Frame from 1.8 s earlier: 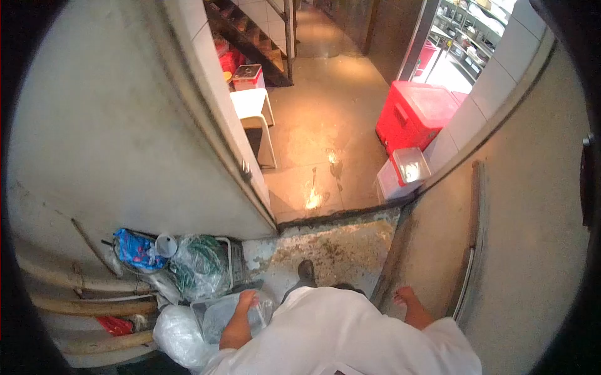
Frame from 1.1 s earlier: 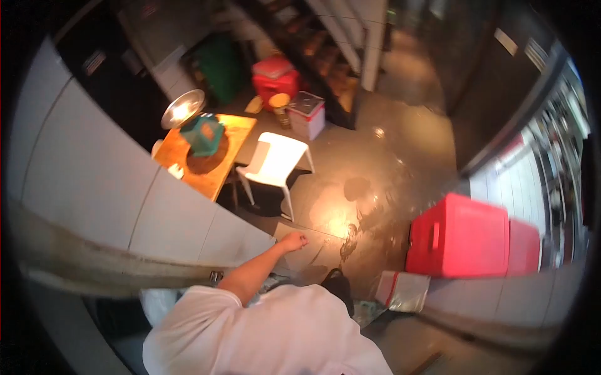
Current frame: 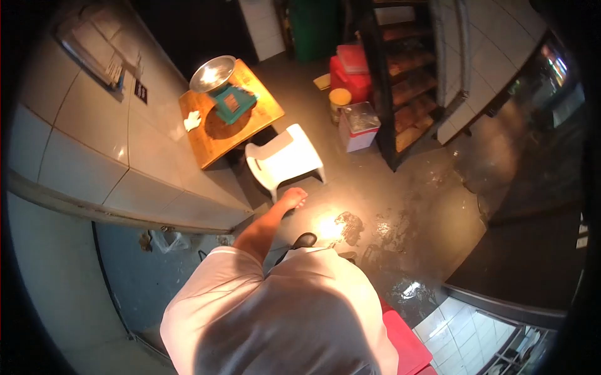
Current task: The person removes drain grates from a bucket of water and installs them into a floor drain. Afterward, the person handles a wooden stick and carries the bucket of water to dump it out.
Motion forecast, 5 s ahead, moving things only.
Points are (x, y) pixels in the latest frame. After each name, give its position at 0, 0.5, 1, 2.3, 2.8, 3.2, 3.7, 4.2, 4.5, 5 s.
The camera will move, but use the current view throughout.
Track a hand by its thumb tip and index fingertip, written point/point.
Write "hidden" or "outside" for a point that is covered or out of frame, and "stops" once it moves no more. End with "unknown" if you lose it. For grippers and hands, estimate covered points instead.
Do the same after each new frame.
clear plastic strip curtain: (507, 150) (507, 150) (507, 150) (545, 128) (550, 126) (538, 103) (538, 103) hidden hidden hidden
left hand: (304, 194)/(304, 199) (294, 230)/(296, 237) (406, 191)/(400, 192) (542, 132)/(541, 128) (529, 129)/(527, 127) (517, 144)/(512, 141) (505, 203)/(500, 207) (498, 272)/(494, 275) (499, 283)/(495, 286) (502, 286)/(500, 288)
right hand: (375, 314)/(372, 316) (436, 277)/(434, 277) (454, 292)/(454, 291) (552, 128)/(550, 125) (552, 123)/(550, 120) (534, 135)/(534, 133) (520, 152)/(520, 153) (506, 181)/(504, 181) (497, 186)/(494, 185) (450, 223)/(449, 222)

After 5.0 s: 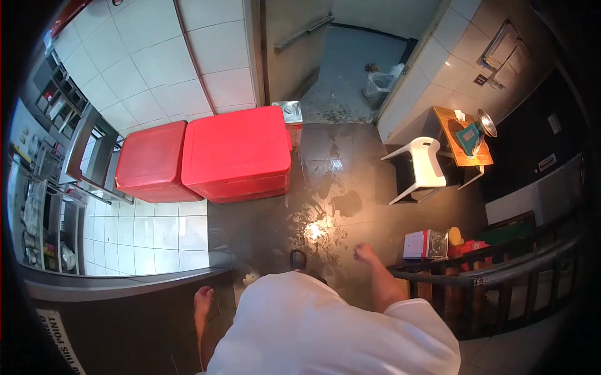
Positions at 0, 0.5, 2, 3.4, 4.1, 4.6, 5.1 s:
left hand: (212, 290)/(210, 288) (217, 301)/(217, 299) (100, 235)/(103, 235) (63, 249)/(65, 251) (44, 216)/(45, 218) (57, 240)/(57, 241) (50, 197)/(51, 198)
right hand: (354, 249)/(353, 252) (305, 217)/(306, 220) (104, 183)/(104, 184) (59, 185)/(59, 181) (58, 181)/(58, 177) (58, 162)/(60, 157) (59, 162)/(59, 156)

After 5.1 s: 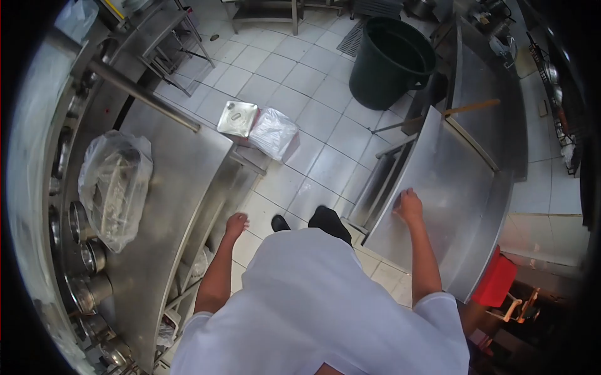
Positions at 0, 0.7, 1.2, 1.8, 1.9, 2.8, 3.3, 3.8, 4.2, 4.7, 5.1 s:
gray slotted drain grate: hidden hidden hidden (379, 52) (379, 52) (385, 59) (381, 74) (383, 74) (389, 58) (386, 40) (381, 29)
gray slotted drain grate: hidden hidden hidden (371, 18) (371, 18) (381, 25) (372, 47) (370, 51) (380, 30) (375, 12) (367, 8)
left hand: (245, 215)/(247, 217) (275, 126)/(272, 125) (280, 71)/(276, 74) (286, 44)/(284, 46) (284, 40)/(280, 42) (380, 23)/(380, 25) (370, 46)/(369, 47) (366, 50)/(365, 50) (377, 29)/(379, 30) (374, 16)/(376, 15) (371, 16)/(371, 14)
right hand: (396, 211)/(403, 196) (400, 131)/(401, 129) (394, 138)/(394, 139) (379, 69)/(379, 72) (375, 53)/(375, 57) (379, 62)/(378, 65) (370, 71)/(369, 74) (371, 70)/(371, 73) (383, 57)/(382, 60) (393, 42)/(396, 46) (382, 30)/(386, 31)

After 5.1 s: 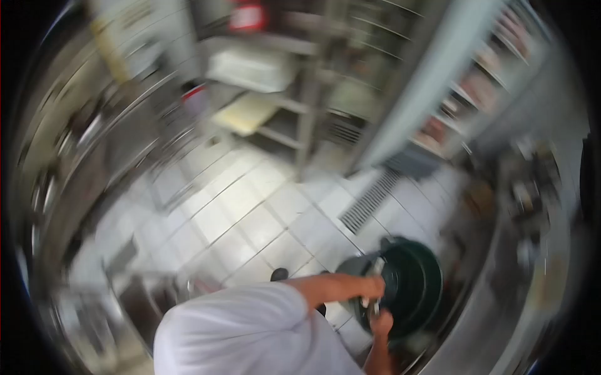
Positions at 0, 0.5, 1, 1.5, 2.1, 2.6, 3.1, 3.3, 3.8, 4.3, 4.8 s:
gray slotted drain grate: (374, 308) (363, 326) (365, 330) (366, 333) (367, 332) (368, 330) (383, 333) (388, 334) (384, 334) (380, 336) (380, 338)
gray slotted drain grate: (373, 277) (369, 283) (366, 294) (367, 293) (363, 300) (365, 299) (369, 312) (373, 311) (380, 304) (382, 305) (382, 310)
left hand: (368, 299)/(371, 293) (369, 306)/(372, 301) (369, 315)/(369, 311) (370, 313)/(370, 310) (366, 319)/(364, 317) (366, 320)/(367, 315) (361, 325)/(365, 318) (360, 328)/(365, 319) (355, 315)/(362, 308) stops
right hand: (374, 312)/(378, 315) (363, 331)/(369, 331) (363, 335)/(369, 334) (367, 340)/(372, 338) (363, 343)/(372, 340) (365, 342)/(373, 339) (369, 346)/(375, 342) (372, 348)/(375, 344) (358, 342)/(363, 338) (353, 342)/(358, 338) (353, 342)/(355, 340)

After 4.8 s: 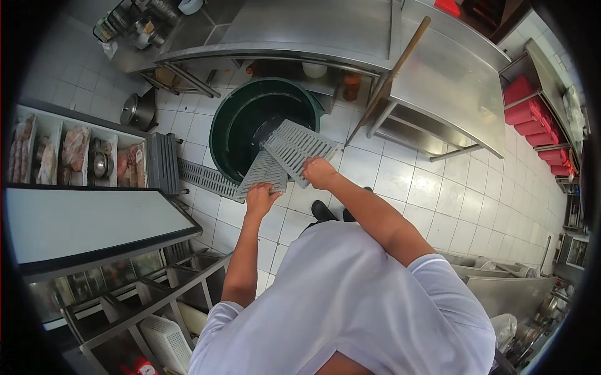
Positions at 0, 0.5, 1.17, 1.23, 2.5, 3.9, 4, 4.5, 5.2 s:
gray slotted drain grate: (299, 149) (351, 147) (535, 223) (531, 225) (530, 260) (551, 254) (552, 254) (559, 256) (563, 265)
gray slotted drain grate: (264, 173) (282, 177) (468, 165) (486, 168) (542, 189) (565, 200) (566, 202) (567, 205) (570, 219)
left hand: (279, 195)/(272, 189) (262, 176)/(257, 172) (478, 141)/(471, 137) (497, 147)/(491, 143) (548, 182)/(545, 180) (570, 190)/(568, 191) (571, 192)/(569, 194) (571, 197)/(569, 198) (574, 212)/(572, 213)
right hand: (314, 178)/(312, 176) (310, 164)/(311, 149) (498, 201)/(500, 199) (500, 202)/(502, 202) (523, 265)/(520, 268) (546, 256)/(544, 260) (547, 256)/(545, 260) (556, 259)/(554, 260) (559, 267)/(558, 268)

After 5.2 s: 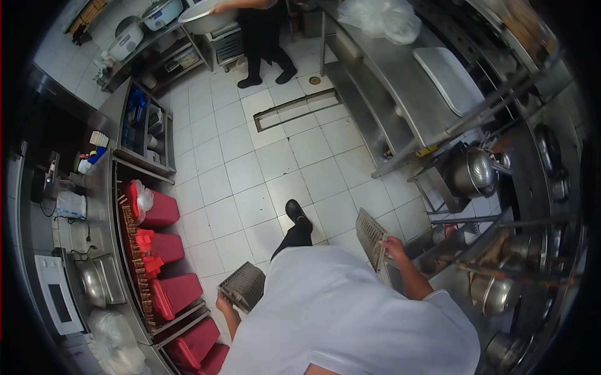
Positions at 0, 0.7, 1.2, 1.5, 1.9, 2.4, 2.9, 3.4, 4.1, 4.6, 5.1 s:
gray slotted drain grate: (371, 237) (351, 149) (326, 93) (319, 83) (305, 85) (316, 96) (321, 96) stops
gray slotted drain grate: (244, 286) (226, 181) (222, 140) (224, 122) (230, 105) (242, 102) (256, 100) (261, 95) (283, 92) (282, 105) (282, 105)
left hand: (217, 289)/(224, 287) (200, 173)/(204, 175) (200, 119)/(205, 122) (209, 103)/(213, 107) (216, 86)/(219, 89) (228, 80)/(230, 85) (245, 81)/(248, 85) (255, 78)/(257, 83) (281, 71)/(281, 75) (264, 90)/(262, 93) (253, 61)/(252, 65)
right hand: (380, 241)/(386, 245) (352, 122)/(356, 123) (325, 73)/(326, 75) (314, 67)/(316, 67) (289, 76)/(292, 77) (293, 91)/(294, 92) (283, 86)/(284, 86) (261, 84)/(265, 79) (298, 81)/(300, 81) (300, 104)/(303, 106) (328, 67)/(331, 70)

